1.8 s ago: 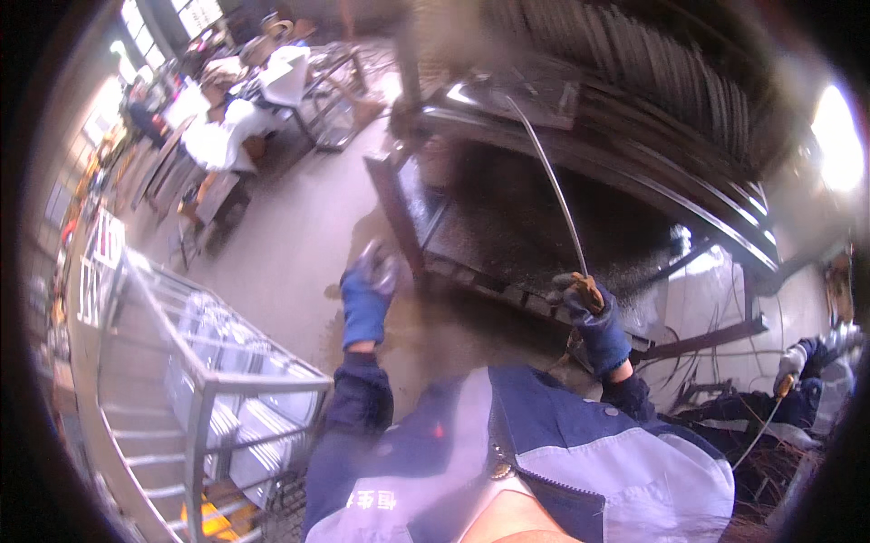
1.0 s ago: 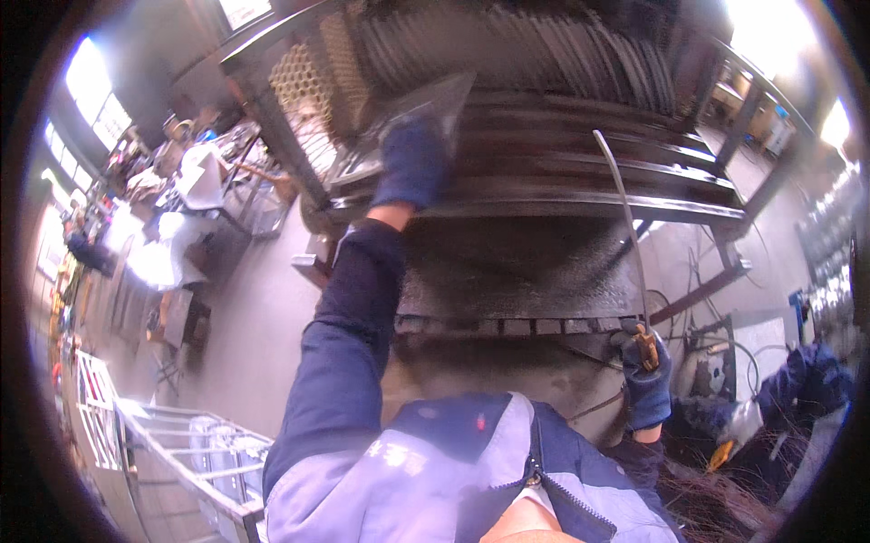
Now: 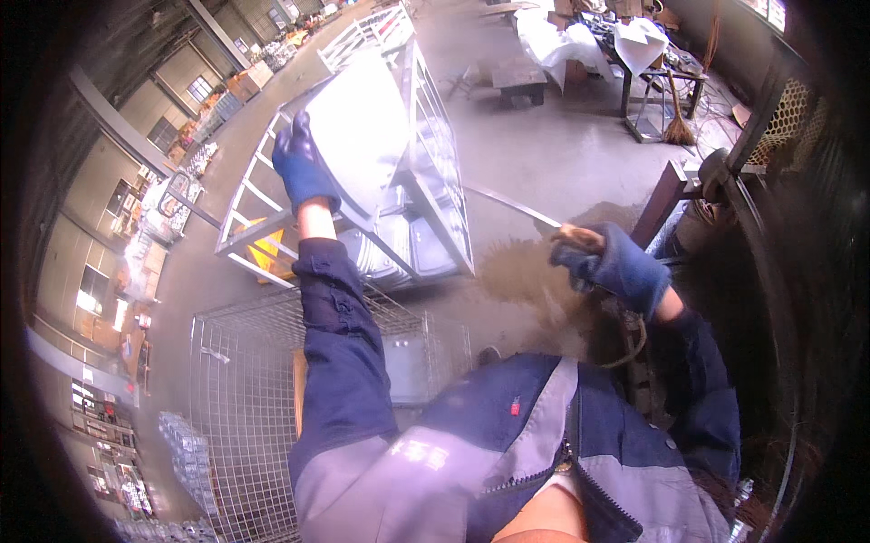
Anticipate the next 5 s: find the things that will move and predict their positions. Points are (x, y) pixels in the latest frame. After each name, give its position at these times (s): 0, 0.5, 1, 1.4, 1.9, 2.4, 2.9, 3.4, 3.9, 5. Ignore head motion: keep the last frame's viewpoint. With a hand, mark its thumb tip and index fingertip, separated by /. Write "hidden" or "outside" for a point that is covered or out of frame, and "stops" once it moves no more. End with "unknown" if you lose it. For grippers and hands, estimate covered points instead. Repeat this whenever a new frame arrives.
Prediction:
air blow gun with long nozzle: (568, 231) (460, 186) (436, 123) (484, 203) (436, 124) (553, 117) (457, 164) (552, 146) (585, 158) (536, 278)
gray metal cover panel: (356, 133) (336, 167) (334, 175) (335, 177) (335, 177) (394, 154) (411, 185) (409, 185) (348, 155) (373, 442)
left hand: (298, 116)/(297, 118) (280, 185)/(287, 184) (274, 199)/(280, 196) (270, 203)/(277, 201) (271, 199)/(275, 202) (392, 204)/(380, 195) (452, 254)/(445, 243) (457, 252)/(449, 236) (324, 179)/(322, 178) (363, 469)/(367, 471)
right hand: (571, 245)/(566, 245) (460, 198)/(467, 203) (431, 136)/(440, 141) (497, 210)/(481, 204) (436, 135)/(445, 147) (545, 125)/(548, 139) (462, 173)/(482, 180) (548, 158)/(555, 166) (577, 175)/(581, 186) (514, 295)/(518, 298)

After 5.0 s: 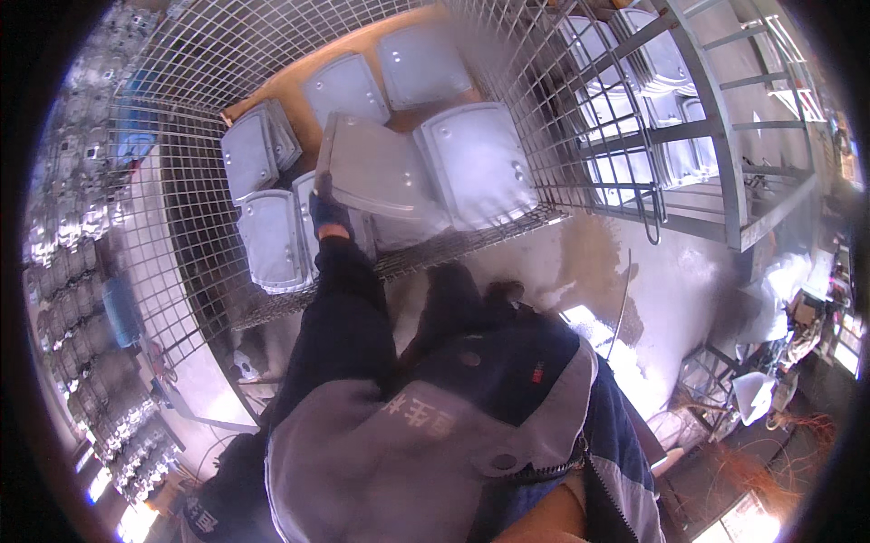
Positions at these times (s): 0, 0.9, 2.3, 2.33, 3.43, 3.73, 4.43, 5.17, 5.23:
air blow gun with long nozzle: (612, 346) (593, 413) outside outside outside outside outside outside outside
gray metal cover panel: (381, 170) (372, 198) hidden hidden hidden hidden hidden hidden hidden
gray metal cover panel: hidden hidden outside outside outside outside outside (701, 491) (709, 484)
left hand: (339, 178)/(335, 176) (383, 228)/(380, 220) outside outside outside outside outside (732, 498)/(743, 476) (738, 494)/(754, 465)
right hand: (598, 322)/(592, 320) (585, 405)/(582, 395) outside outside outside outside outside (512, 540)/outside (525, 532)/(532, 537)

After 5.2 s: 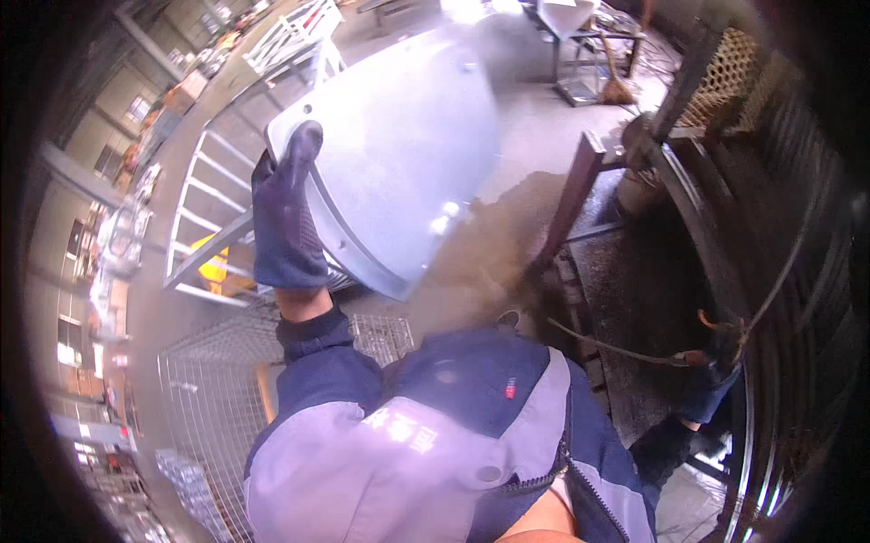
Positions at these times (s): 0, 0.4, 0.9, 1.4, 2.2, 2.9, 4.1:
air blow gun with long nozzle: (737, 337) (572, 239) (360, 208) (341, 162) (347, 130) (326, 115) (405, 159)
gray metal cover panel: (391, 156) (255, 159) (260, 184) (258, 182) (254, 184) (256, 189) (335, 185)
left hand: (311, 134)/(313, 122) (215, 165)/(213, 160) (211, 218)/(210, 216) (214, 221)/(214, 217) (214, 223)/(209, 221) (214, 224)/(211, 219) (359, 236)/(355, 237)
right hand: (713, 342)/(733, 319) (545, 261)/(546, 233) (359, 233)/(360, 224) (341, 182)/(343, 187) (350, 150)/(347, 144) (331, 136)/(327, 135) (404, 168)/(411, 173)

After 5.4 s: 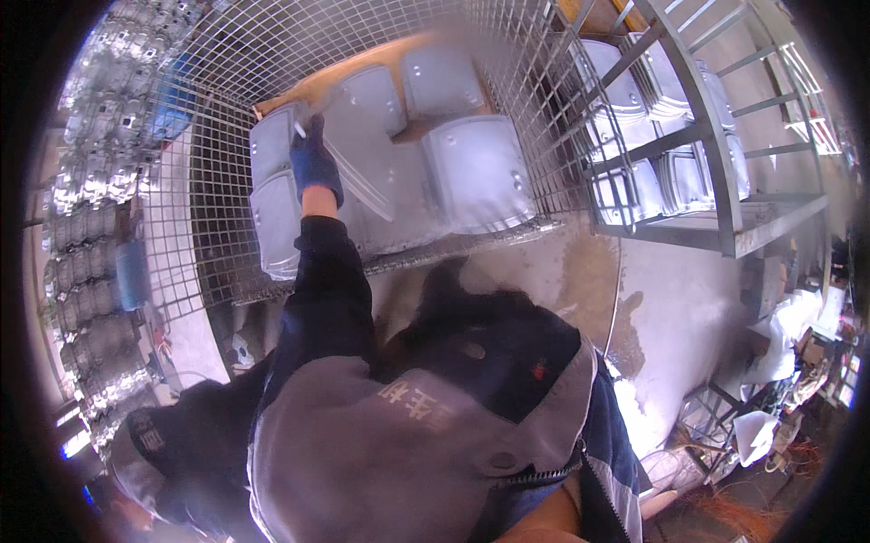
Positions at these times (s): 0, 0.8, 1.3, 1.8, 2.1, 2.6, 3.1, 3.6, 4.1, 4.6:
air blow gun with long nozzle: (608, 346) (589, 410) (542, 473) outside outside outside outside (574, 534) (727, 366) (757, 317)
gray metal cover panel: (356, 156) (395, 192) stops
gray metal cover panel: hidden hidden hidden outside outside outside outside (779, 315) (770, 175) (755, 158)
left hand: (316, 116)/(318, 115) (371, 233)/(374, 243) (497, 198)/(484, 206) (592, 542)/(590, 540) outside outside (690, 530)/(693, 522) (813, 287)/(816, 280) (768, 119)/(759, 101) (745, 94)/(736, 77)
right hand: (596, 349)/(592, 346) (546, 394)/(556, 380) (530, 456)/(550, 463) outside outside outside outside (576, 522)/(591, 525) (709, 369)/(713, 361) (748, 321)/(748, 310)

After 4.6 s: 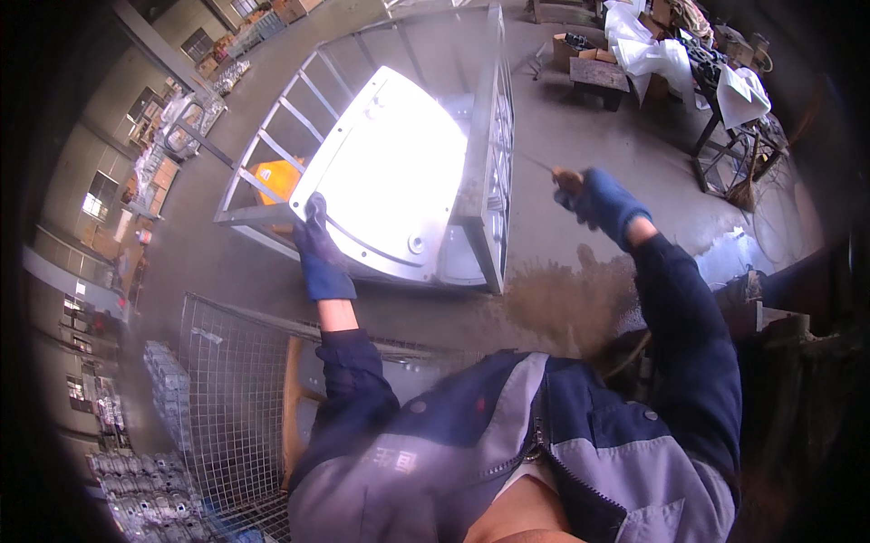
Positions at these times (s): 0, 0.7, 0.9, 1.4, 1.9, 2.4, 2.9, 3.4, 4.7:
air blow gun with long nozzle: (563, 176) (685, 256) (584, 274) (645, 238) (671, 267) (592, 308) (613, 351) (617, 376) outside
gray metal cover panel: (385, 174) (448, 209) (453, 212) (451, 213) (348, 253) (283, 473) (367, 384) (394, 385) hidden
left hand: (310, 200)/(308, 188) (482, 276)/(483, 276) (494, 284)/(493, 285) (500, 283)/(500, 283) (258, 314)/(268, 275) (245, 536)/(240, 519) (337, 416)/(342, 413) (440, 422)/(433, 414) unknown
right hand: (562, 195)/(556, 187) (677, 269)/(674, 264) (586, 296)/(587, 284) (644, 242)/(643, 259) (665, 272)/(655, 283) (585, 326)/(582, 325) (601, 365)/(602, 371) (601, 392)/(598, 382) (732, 527)/(735, 527)

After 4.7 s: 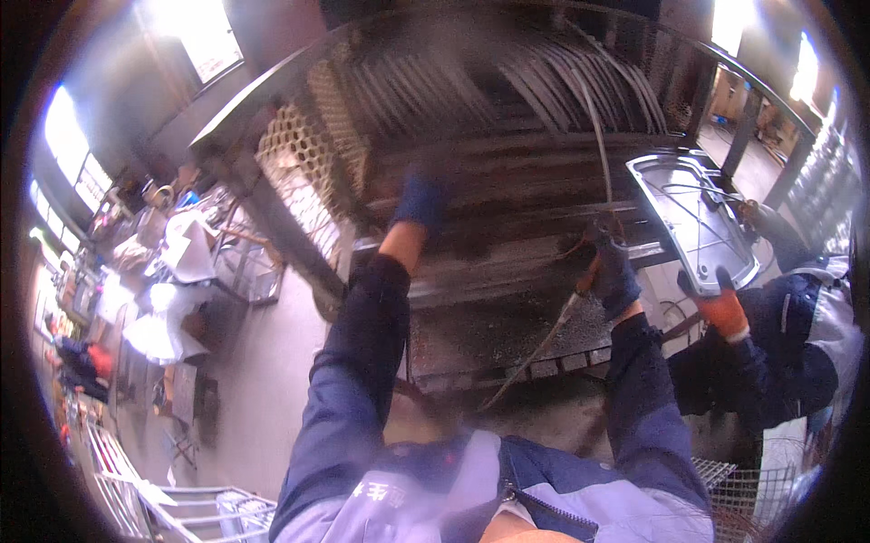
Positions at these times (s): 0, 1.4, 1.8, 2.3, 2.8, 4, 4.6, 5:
air blow gun with long nozzle: (610, 225) (607, 260) (604, 246) (598, 245) (603, 244) (370, 530) outside outside
gray metal cover panel: hidden (525, 78) (498, 94) (486, 89) (472, 180) outside outside outside
left hand: (453, 172)/(449, 152) (491, 96)/(450, 77) (544, 135)/(532, 123) (505, 121)/(505, 107) (391, 175)/(378, 167) unknown
right hand: (584, 255)/(584, 241) (590, 298)/(582, 289) (584, 276)/(576, 262) (775, 230)/(772, 214) (773, 238)/(773, 217) outside/(382, 531) outside outside

